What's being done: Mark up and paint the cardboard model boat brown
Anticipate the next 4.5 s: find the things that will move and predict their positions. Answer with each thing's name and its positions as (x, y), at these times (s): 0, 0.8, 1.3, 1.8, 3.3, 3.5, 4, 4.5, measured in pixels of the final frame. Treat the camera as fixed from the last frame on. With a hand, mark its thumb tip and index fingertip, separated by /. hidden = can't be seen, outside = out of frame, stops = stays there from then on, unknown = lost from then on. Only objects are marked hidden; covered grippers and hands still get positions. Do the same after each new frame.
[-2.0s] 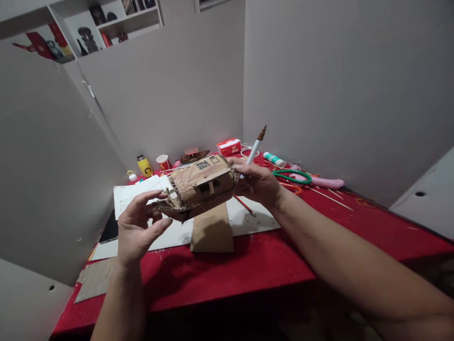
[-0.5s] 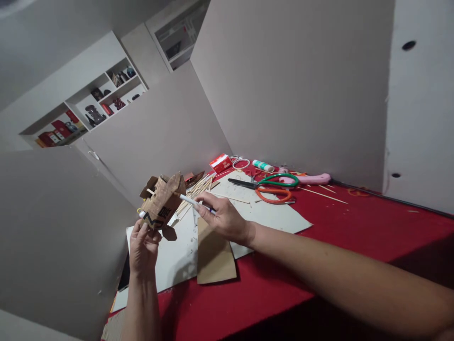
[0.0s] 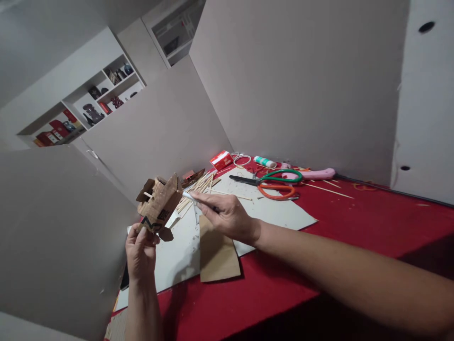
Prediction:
cardboard model boat: (159, 204) (160, 203) (164, 205) (167, 207) (180, 210) stops
white marker with brown tip: (197, 200) (197, 199) (195, 202) (189, 216) (198, 204) (197, 204) (198, 207) (200, 203)
left hand: (146, 228)/(144, 229) (148, 229)/(146, 229) (152, 228)/(150, 230) (157, 228)/(155, 231) (174, 232)/(169, 233) stops
right hand: (199, 207)/(186, 196) (200, 208)/(186, 197) (199, 213)/(184, 203) (201, 227)/(186, 222) (198, 200)/(199, 202) stops

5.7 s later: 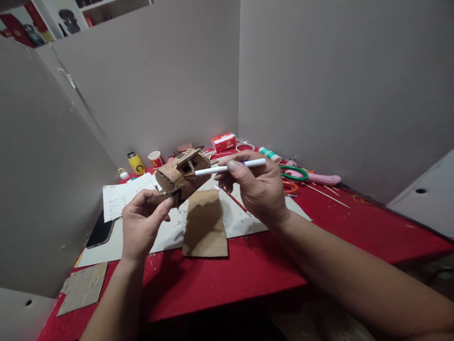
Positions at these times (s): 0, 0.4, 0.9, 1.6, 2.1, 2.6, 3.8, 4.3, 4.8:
white marker with brown tip: (225, 169) (227, 165) (222, 171) (224, 167) (219, 170) (230, 161) (220, 167) (239, 151) (232, 156)
right hand: (226, 162)/(222, 168) (228, 159)/(225, 165) (225, 159)/(222, 167) (226, 156)/(225, 164) (222, 156)/(221, 164) (233, 147)/(232, 157) (227, 152)/(224, 160) (240, 142)/(239, 149) (236, 148)/(234, 153)

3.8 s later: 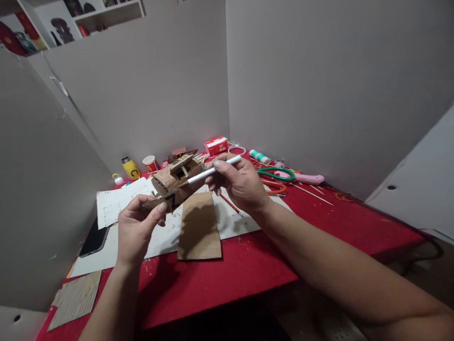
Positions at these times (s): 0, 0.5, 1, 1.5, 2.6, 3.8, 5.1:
cardboard model boat: (177, 180) (177, 179) (176, 180) (174, 176) (163, 174) (190, 180) (193, 173)
white marker with brown tip: (210, 171) (227, 156) (221, 161) (227, 156) (218, 157) (218, 159) hidden
left hand: (165, 205)/(156, 205) (161, 204)/(154, 205) (161, 203)/(155, 206) (164, 204)/(156, 203) (164, 208)/(166, 203) (178, 214)/(180, 211) (175, 201)/(168, 186)
right hand: (216, 157)/(214, 164) (228, 148)/(227, 154) (224, 153)/(223, 158) (229, 149)/(228, 155) (223, 154)/(216, 154) (214, 152)/(208, 157) (210, 167)/(206, 169)

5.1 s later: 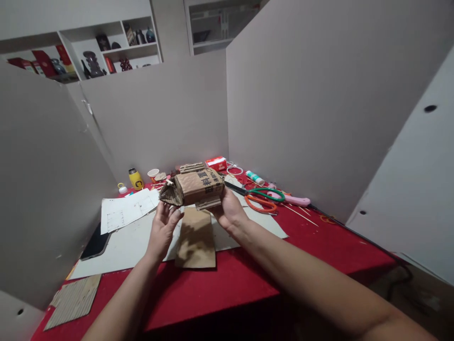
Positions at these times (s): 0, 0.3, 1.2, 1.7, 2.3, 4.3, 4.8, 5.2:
cardboard model boat: (195, 187) (187, 196) (167, 198) (152, 216) (178, 248) (172, 258) (173, 254) (173, 252)
white marker with brown tip: hidden hidden hidden (217, 177) (207, 189) stops
left hand: (179, 209)/(173, 196) (172, 209)/(175, 199) (142, 198)/(157, 193) (133, 199)/(155, 198) (168, 204)/(187, 206) (170, 208)/(181, 204) unknown
right hand: (210, 182)/(207, 184) (203, 192)/(198, 192) (192, 199)/(185, 200) (223, 169)/(217, 176) (213, 181)/(210, 185) (207, 195)/(206, 196) stops

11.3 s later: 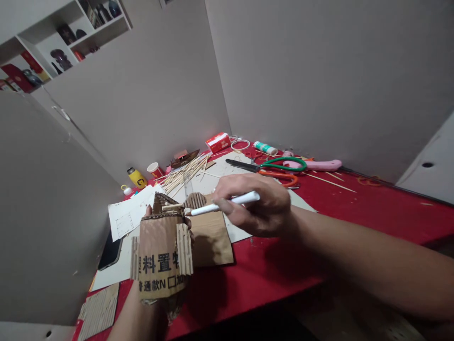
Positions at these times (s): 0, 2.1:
white marker with brown tip: (221, 205) (193, 209)
right hand: (219, 206)/(219, 210) (201, 205)/(192, 205)

